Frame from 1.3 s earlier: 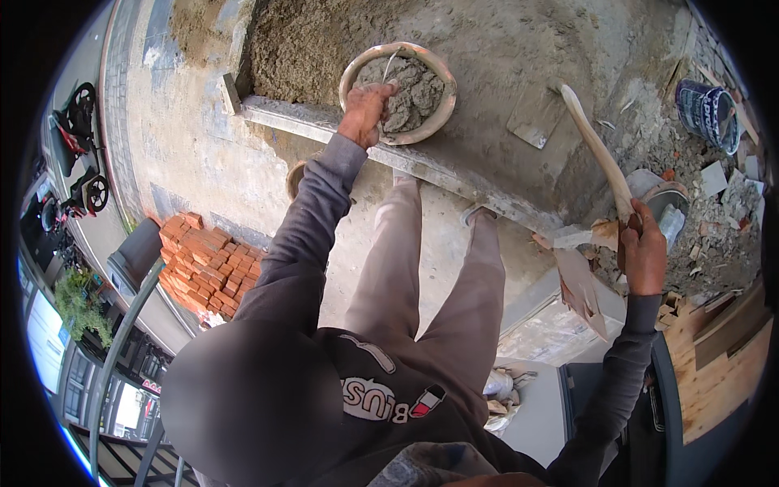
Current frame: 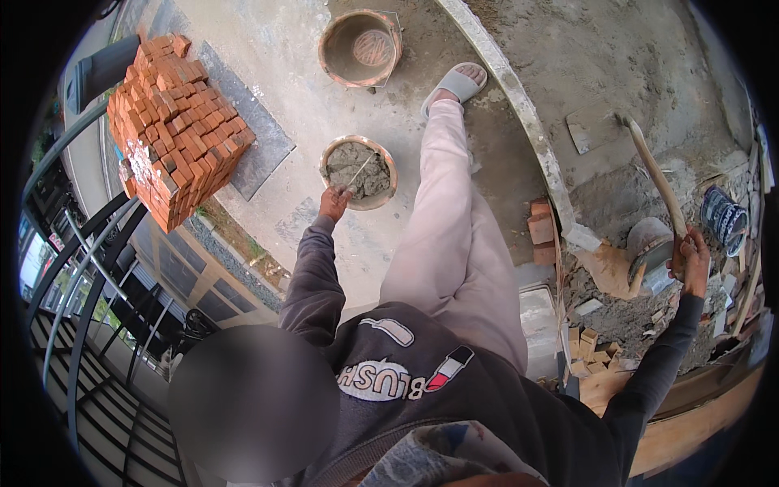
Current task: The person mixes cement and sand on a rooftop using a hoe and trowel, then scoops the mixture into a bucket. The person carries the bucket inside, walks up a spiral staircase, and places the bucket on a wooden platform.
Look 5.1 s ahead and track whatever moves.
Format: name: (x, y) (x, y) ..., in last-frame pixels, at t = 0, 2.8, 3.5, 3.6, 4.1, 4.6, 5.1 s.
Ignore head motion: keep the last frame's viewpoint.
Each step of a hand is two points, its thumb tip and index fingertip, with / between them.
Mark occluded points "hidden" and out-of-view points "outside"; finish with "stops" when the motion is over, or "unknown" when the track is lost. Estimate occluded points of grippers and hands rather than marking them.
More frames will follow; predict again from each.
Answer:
bucket filled with mortar: (358, 172) (441, 166) stops
empty orange bucket: (360, 49) (332, 17) (329, 89) (310, 114) (288, 158) (314, 147) (345, 150)
hoe with wooden handle: (648, 168) (687, 177) (699, 199) stops
left hand: (350, 192)/(347, 191) (285, 23)/(280, 29) (253, 113)/(250, 112) (242, 144)/(239, 145) (231, 239)/(232, 205) (260, 215)/(252, 195) (280, 192)/(269, 190)
right hand: (686, 245)/(687, 225) (671, 244)/(682, 231) (670, 250)/(665, 238) (669, 245)/(662, 233) (691, 223)/(690, 213) (675, 232)/(675, 227) (696, 231)/(701, 222)

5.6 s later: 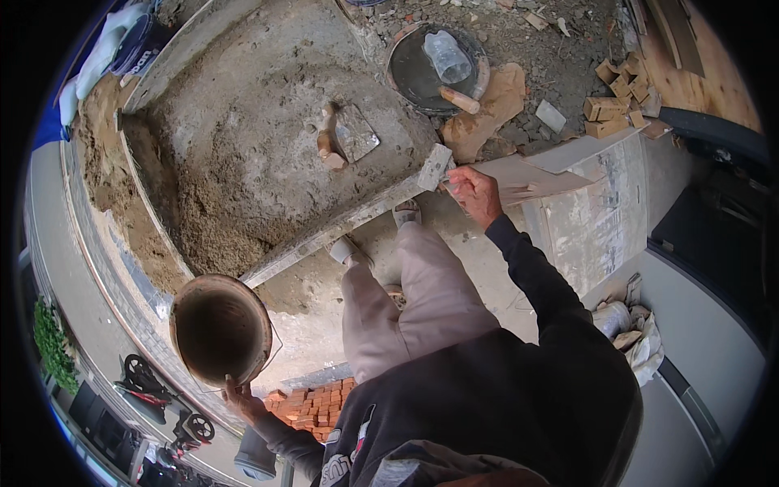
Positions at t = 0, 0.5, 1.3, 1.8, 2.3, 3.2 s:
empty orange bucket: (220, 331) (328, 44) (536, 125) (527, 133) (506, 143) (506, 143)
hoe with wooden handle: (332, 133) (332, 133) (332, 133) (332, 133) (325, 138) (285, 146)
trowel with wooden handle: (458, 99) (458, 99) (458, 99) (458, 99) (441, 107) (405, 184)
left hand: (228, 381)/(228, 376) (175, 167)/(181, 146) (509, 143)/(492, 137) (287, 174)/(283, 172) (335, 152)/(323, 141) (249, 137)/(247, 133)
right hand: (467, 185)/(455, 175) (484, 316)/(481, 310) (476, 329)/(473, 322) (495, 162)/(495, 140) (448, 112)/(461, 109) (447, 218)/(435, 211)

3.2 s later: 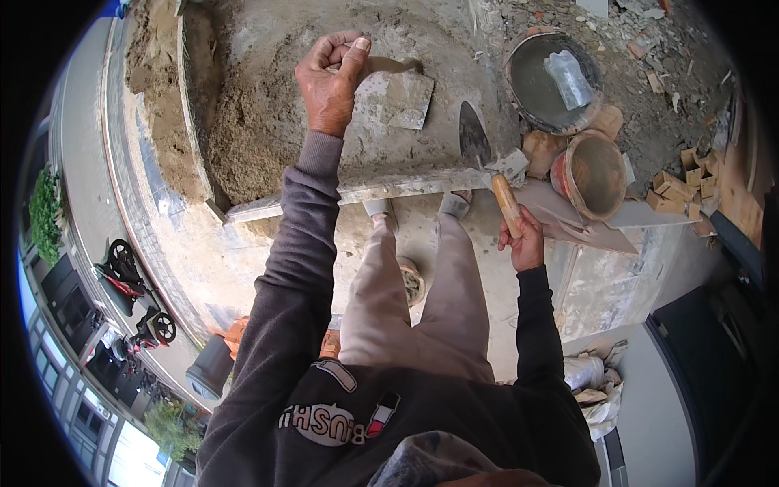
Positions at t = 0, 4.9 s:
trowel with wooden handle: (489, 168) (401, 143)
right hand: (518, 221)/(506, 207) (422, 150)/(416, 135)

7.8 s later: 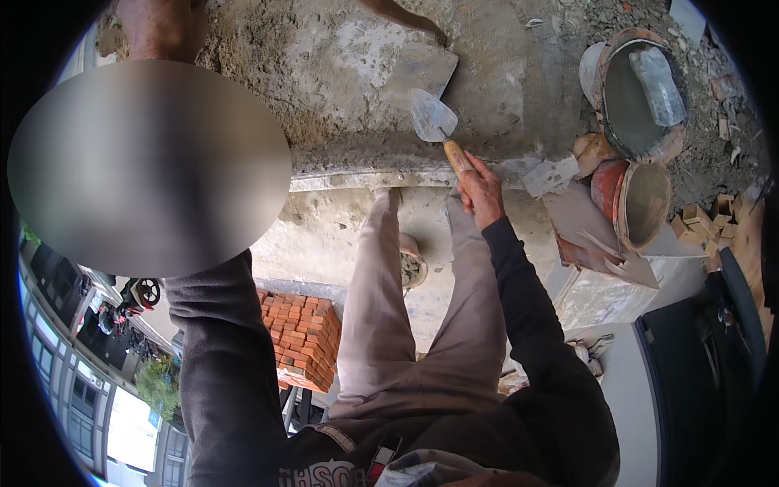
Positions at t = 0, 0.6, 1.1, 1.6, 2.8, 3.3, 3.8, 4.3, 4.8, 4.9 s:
hoe with wooden handle: (411, 32) (373, 95) (388, 96) (313, 156) (350, 110) (412, 32) (391, 59) stops
trowel with wooden handle: (443, 135) (452, 189) (469, 197) (519, 165) (519, 188) (653, 208) (658, 135) (668, 173) stops
right hand: (467, 173)/(463, 155) (454, 244)/(451, 227) (466, 247)/(461, 232) (516, 201)/(527, 165) (510, 233)/(527, 203) (613, 263)/(631, 230) (654, 149)/(655, 137) (619, 88)/(611, 83) (550, 102)/(533, 99) (528, 120)/(513, 107)

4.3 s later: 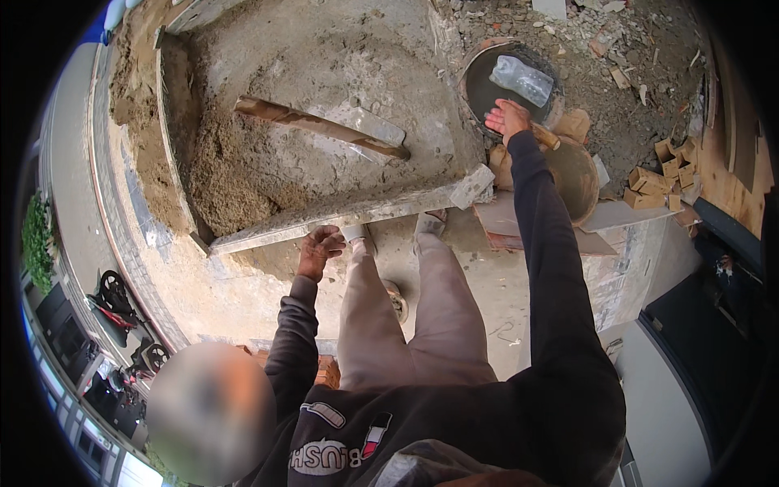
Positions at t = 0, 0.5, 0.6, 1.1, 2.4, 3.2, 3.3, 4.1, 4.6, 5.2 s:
hoe with wooden handle: (329, 129) (329, 129) (329, 129) (329, 129) (329, 129) (329, 129) (329, 129) (329, 129) (337, 139) (329, 207)
left hand: (336, 236)/(337, 231) (369, 169)/(376, 166) (371, 159)/(378, 155) (348, 196)/(347, 190) (356, 159)/(363, 158) (347, 186)/(346, 183) (343, 181)/(341, 177) (311, 161)/(295, 154) (283, 97)/(266, 99) (282, 231)/(266, 212)
right hand: (501, 101)/(498, 100) (427, 131)/(417, 133) (411, 146)/(401, 141) (513, 109)/(506, 101) (436, 154)/(424, 149) (510, 113)/(505, 111) (510, 112)/(506, 111) (434, 140)/(424, 137) (511, 120)/(504, 115) (510, 107)/(504, 108)

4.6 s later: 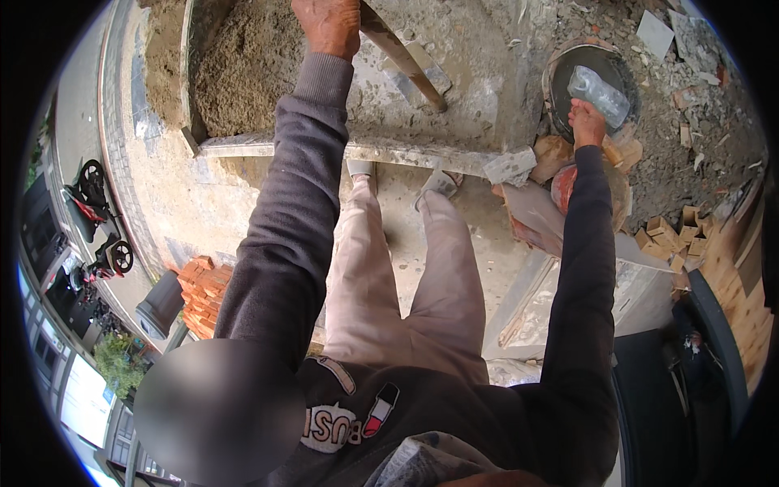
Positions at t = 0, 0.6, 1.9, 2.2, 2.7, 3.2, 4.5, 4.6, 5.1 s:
hoe with wooden handle: (394, 51) (358, 121) (381, 150) (379, 153) (384, 150) (378, 130) (396, 31) stops
left hand: outside (300, 133)/(285, 105) (368, 215)/(352, 187) (368, 220)/(350, 194) (376, 222)/(361, 196) (362, 172)/(344, 140) (420, 73)/(434, 77) (418, 71)/(438, 75) (471, 89)/(497, 100)
right hand: (576, 108)/(571, 101) (577, 96)/(571, 94) (582, 101)/(576, 99) (550, 75)/(540, 75) (503, 66)/(499, 55) (576, 107)/(570, 101) (431, 107)/(428, 91) (416, 123)/(425, 91) (494, 76)/(502, 62)

